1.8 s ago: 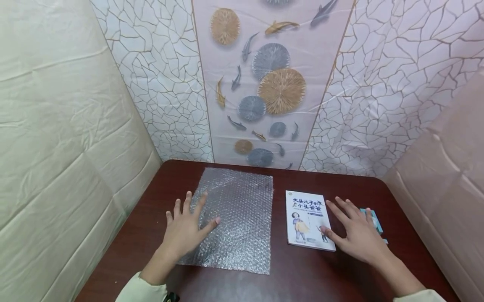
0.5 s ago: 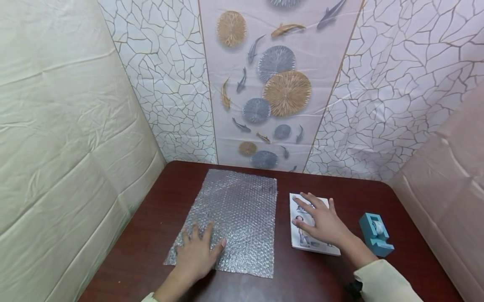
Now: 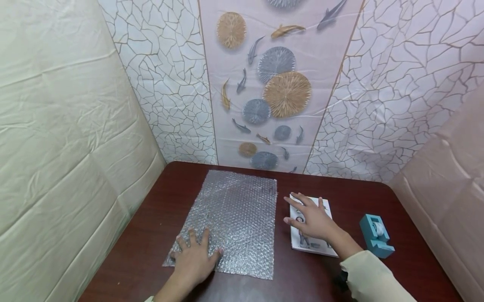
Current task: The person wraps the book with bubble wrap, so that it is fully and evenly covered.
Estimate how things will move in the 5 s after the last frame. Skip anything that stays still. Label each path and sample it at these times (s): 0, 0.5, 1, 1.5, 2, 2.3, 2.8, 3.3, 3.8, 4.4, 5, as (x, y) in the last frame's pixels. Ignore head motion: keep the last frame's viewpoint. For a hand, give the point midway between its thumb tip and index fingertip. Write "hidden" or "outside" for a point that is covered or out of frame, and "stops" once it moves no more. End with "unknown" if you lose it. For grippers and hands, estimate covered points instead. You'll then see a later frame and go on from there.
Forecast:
right hand: (289, 207) (283, 210) (275, 209) (271, 207) (270, 206) (270, 206) (270, 210) (270, 214) (269, 217) (268, 221) (266, 224)

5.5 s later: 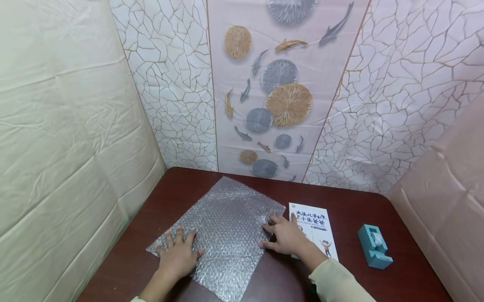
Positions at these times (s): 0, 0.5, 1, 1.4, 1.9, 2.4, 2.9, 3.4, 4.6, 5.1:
left hand: (204, 239) (203, 239) (202, 238) (201, 238) (200, 238) (198, 237) (198, 237) (198, 237) (204, 228) (220, 222)
right hand: (265, 232) (264, 235) (264, 236) (264, 239) (263, 242) (263, 245) (262, 246) (262, 248) (269, 245) (290, 242)

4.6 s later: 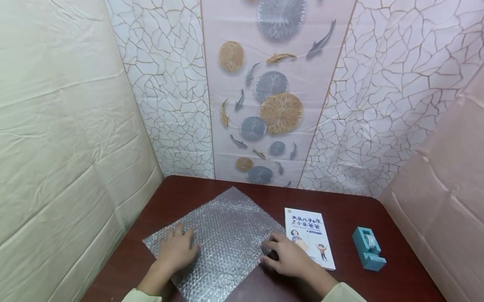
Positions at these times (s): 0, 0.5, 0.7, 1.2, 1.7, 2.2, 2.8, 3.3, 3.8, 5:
left hand: (201, 235) (217, 228) (223, 226) (240, 225) (254, 228) (271, 234) (287, 246) (295, 248) (297, 251) (299, 237)
right hand: (265, 250) (286, 246) (295, 246) (314, 246) (326, 250) (330, 251) (330, 251) (330, 252) (330, 251) (332, 247)

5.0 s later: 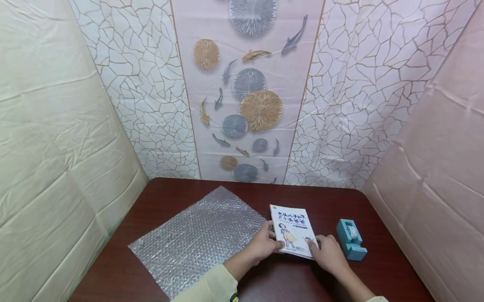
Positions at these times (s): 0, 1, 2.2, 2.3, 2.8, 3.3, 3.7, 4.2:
white children's book: (293, 231) (293, 232) (272, 234) (270, 234) (262, 233) (250, 233) (241, 234) (230, 234)
left hand: (284, 232) (279, 235) (255, 234) (253, 233) (246, 234) (235, 233) (227, 233) (219, 231)
right hand: (316, 239) (316, 232) (297, 230) (295, 230) (287, 231) (276, 230) (266, 231) (256, 232)

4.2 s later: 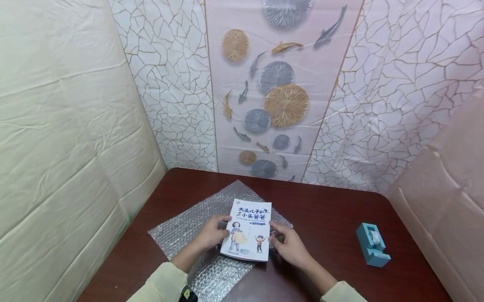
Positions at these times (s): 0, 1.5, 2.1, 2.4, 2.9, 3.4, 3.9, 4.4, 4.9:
white children's book: (247, 229) (228, 227) stops
left hand: (236, 224) (217, 221) (216, 223) (216, 223) (223, 206) (227, 197) (226, 193) (227, 193) (230, 200)
right hand: (274, 229) (251, 228) (250, 231) (245, 235) (243, 239) stops

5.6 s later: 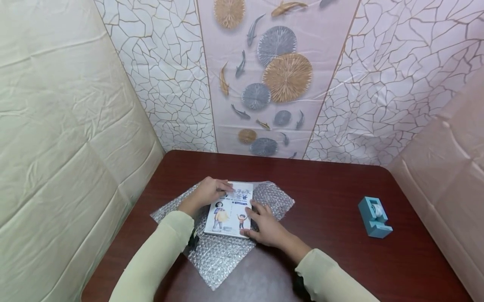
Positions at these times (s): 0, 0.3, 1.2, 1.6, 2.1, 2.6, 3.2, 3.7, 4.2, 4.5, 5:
left hand: (235, 191) (235, 193) (242, 193) (243, 194) (242, 194) (241, 194) (240, 197) (232, 207) (231, 210) (231, 211) (228, 228)

